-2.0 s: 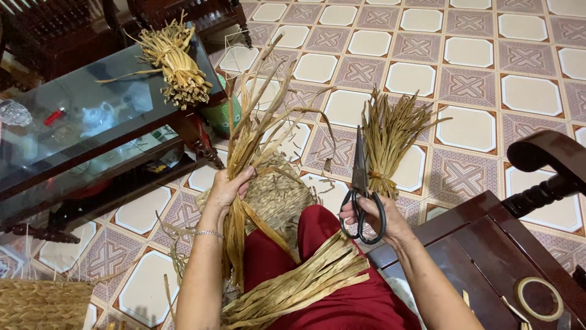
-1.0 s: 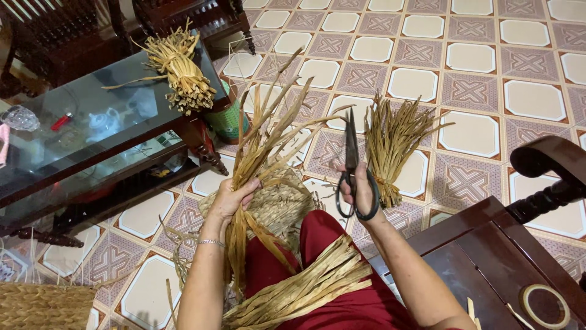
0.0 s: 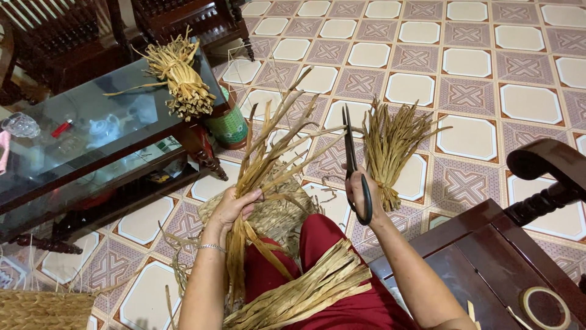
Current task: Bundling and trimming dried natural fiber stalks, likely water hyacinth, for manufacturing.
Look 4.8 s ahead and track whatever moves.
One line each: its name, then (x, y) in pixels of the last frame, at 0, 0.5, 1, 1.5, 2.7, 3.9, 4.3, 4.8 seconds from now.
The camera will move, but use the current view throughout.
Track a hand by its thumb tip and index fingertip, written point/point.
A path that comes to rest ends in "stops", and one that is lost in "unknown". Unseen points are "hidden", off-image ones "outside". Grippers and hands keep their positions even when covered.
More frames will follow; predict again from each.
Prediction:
black-handled scissors: (353, 171) (346, 196) (344, 177) (373, 182) (354, 183) (368, 178) (372, 178) (349, 193)
loose bunch of dried stalks: (245, 191) (244, 190) (251, 195) (251, 195) (264, 199) (268, 200) stops
left hand: (260, 191)/(261, 193) (258, 186)/(258, 188) (264, 194)/(265, 193) (266, 191)/(266, 192) (279, 201)/(278, 197) (279, 206)/(282, 200) (279, 205)/(282, 198) (283, 210)/(284, 197)
right hand: (357, 173)/(344, 167) (342, 197)/(339, 182) (332, 187)/(350, 167) (369, 187)/(360, 177) (349, 186)/(350, 182) (369, 176)/(360, 176) (373, 180)/(363, 186) (343, 203)/(348, 188)

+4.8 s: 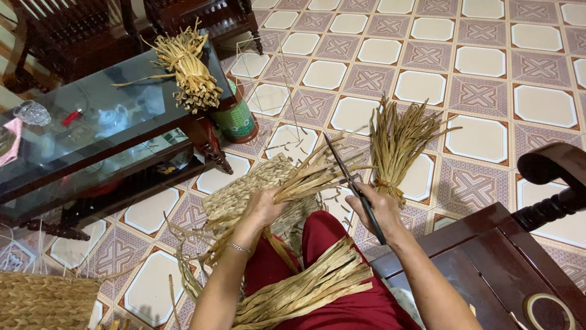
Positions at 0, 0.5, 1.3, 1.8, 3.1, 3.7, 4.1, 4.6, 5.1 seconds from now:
black-handled scissors: (355, 191) (350, 203) (325, 216) (288, 214) (304, 206) (305, 178) (424, 193) (488, 258) (478, 262)
loose bunch of dried stalks: (275, 196) (243, 172) (228, 170) (245, 172) (248, 172) (265, 185) (253, 180) (218, 160) (181, 164)
left hand: (288, 206)/(290, 193) (261, 174)/(259, 175) (237, 157)/(250, 165) (252, 156)/(268, 159) (265, 168)/(273, 169) (284, 190)/(284, 178) (271, 188)/(272, 180) (240, 159)/(241, 148) (189, 141)/(181, 130)
right hand: (349, 201)/(355, 186) (356, 213)/(359, 193) (338, 226)/(331, 212) (306, 232)/(312, 204) (313, 215)/(315, 199) (309, 185)/(322, 161) (414, 196)/(431, 186) (479, 268)/(503, 263) (471, 275)/(494, 261)

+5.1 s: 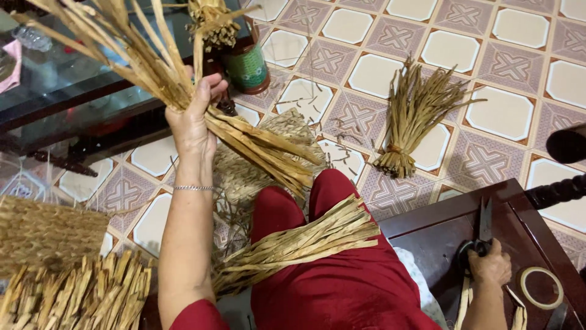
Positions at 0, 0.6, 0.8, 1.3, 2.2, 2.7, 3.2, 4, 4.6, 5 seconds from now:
black-handled scissors: (483, 238) (469, 244) (469, 244) (469, 244) (469, 244) (469, 244) (469, 244) (469, 244) (469, 244) hidden
loose bunch of dried stalks: (194, 108) (231, 101) (258, 100) (255, 172) (287, 240) (299, 243) (303, 243) (288, 237) (292, 235) (303, 236)
left hand: (204, 82)/(196, 69) (245, 80)/(251, 81) (266, 75)/(272, 78) (199, 161)/(212, 161) (288, 293)/(268, 225) (304, 275)/(305, 212) (317, 282)/(320, 209) (317, 250)/(311, 214) (327, 253)/(316, 206) (299, 248)/(293, 229)
right hand: (469, 251)/(495, 239) (383, 193)/(406, 137) (316, 209)/(317, 119) (318, 170)/(292, 152) (298, 265)/(277, 219) (386, 162)/(373, 153) (370, 182)/(347, 175) (333, 256)/(312, 207) (344, 234)/(325, 204) (349, 228)/(331, 202)

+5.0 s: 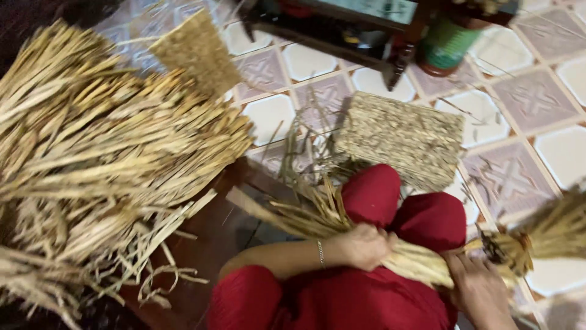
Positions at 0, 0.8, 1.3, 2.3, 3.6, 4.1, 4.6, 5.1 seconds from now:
loose bunch of dried stalks: (389, 252) (326, 238) (260, 223) (320, 225) hidden (427, 309) stops
large tied bundle of dried stalks: (101, 160) (101, 160) (37, 162) (39, 178) (200, 5) (453, 92) (543, 161) (555, 167)
left hand: (380, 257)/(385, 238) (328, 192)/(331, 162) outside/(15, 202) (81, 189)/(75, 185) (209, 23)/(202, 12) (437, 115)/(423, 119) (482, 155)/(472, 155) (485, 190)/(488, 171)

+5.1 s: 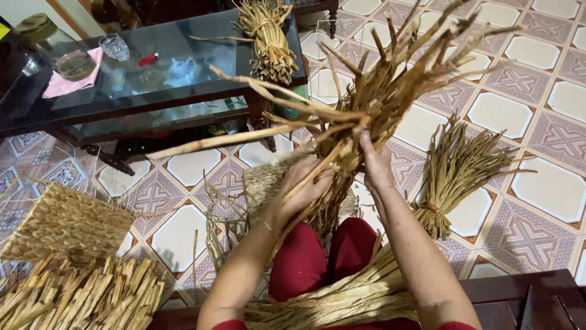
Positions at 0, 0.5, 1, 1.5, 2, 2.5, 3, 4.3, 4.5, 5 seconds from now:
large tied bundle of dried stalks: (353, 138) (346, 137) (361, 152) (354, 149) (360, 155) (359, 164) (353, 162) (342, 147) (342, 130) (258, 135)
left hand: (332, 176)/(326, 161) (360, 138)/(357, 104) (325, 165)/(327, 158) (334, 165)/(333, 161) (334, 174)/(338, 161) (334, 175)/(337, 176) (313, 178)/(313, 168) (352, 191)/(316, 133) (335, 137)/(324, 118) (251, 162)/(256, 138)
right hand: (364, 132)/(360, 134) (328, 167)/(342, 136) (392, 138)/(381, 139) (375, 151)/(369, 148) (367, 158)/(363, 155) (399, 146)/(377, 144) (395, 145)/(374, 149) (357, 144)/(348, 153) (342, 135)/(338, 131) (311, 136)/(310, 118)

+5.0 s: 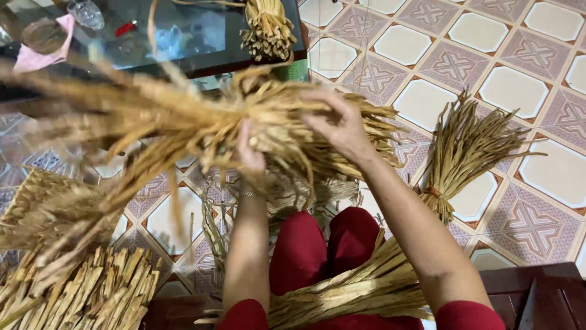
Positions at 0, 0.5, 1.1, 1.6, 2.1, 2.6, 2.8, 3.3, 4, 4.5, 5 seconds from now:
large tied bundle of dried stalks: (247, 119) (250, 196) (239, 165) (247, 207) (249, 199) stops
small handful of dried stalks: hidden hidden hidden hidden hidden hidden hidden (295, 168) (468, 86) (403, 132) (363, 141)
left hand: (242, 147)/(248, 121) (220, 198)/(234, 195) (225, 164)/(235, 160) (221, 219)/(240, 217) (266, 224)/(267, 223) (276, 184)/(272, 176) (271, 180)/(267, 175) (279, 194)/(276, 175) (265, 212)/(256, 191) (350, 168)/(336, 136) (359, 156)/(359, 150)
right hand: (306, 120)/(304, 100) (328, 203)/(325, 200) (280, 210)/(285, 198) (322, 207)/(312, 200) (315, 203)/(312, 189) (319, 194)/(321, 186) (307, 187)/(308, 185) (303, 159)/(301, 165) (538, 74)/(516, 71) (421, 117)/(409, 118) (368, 150)/(357, 146)

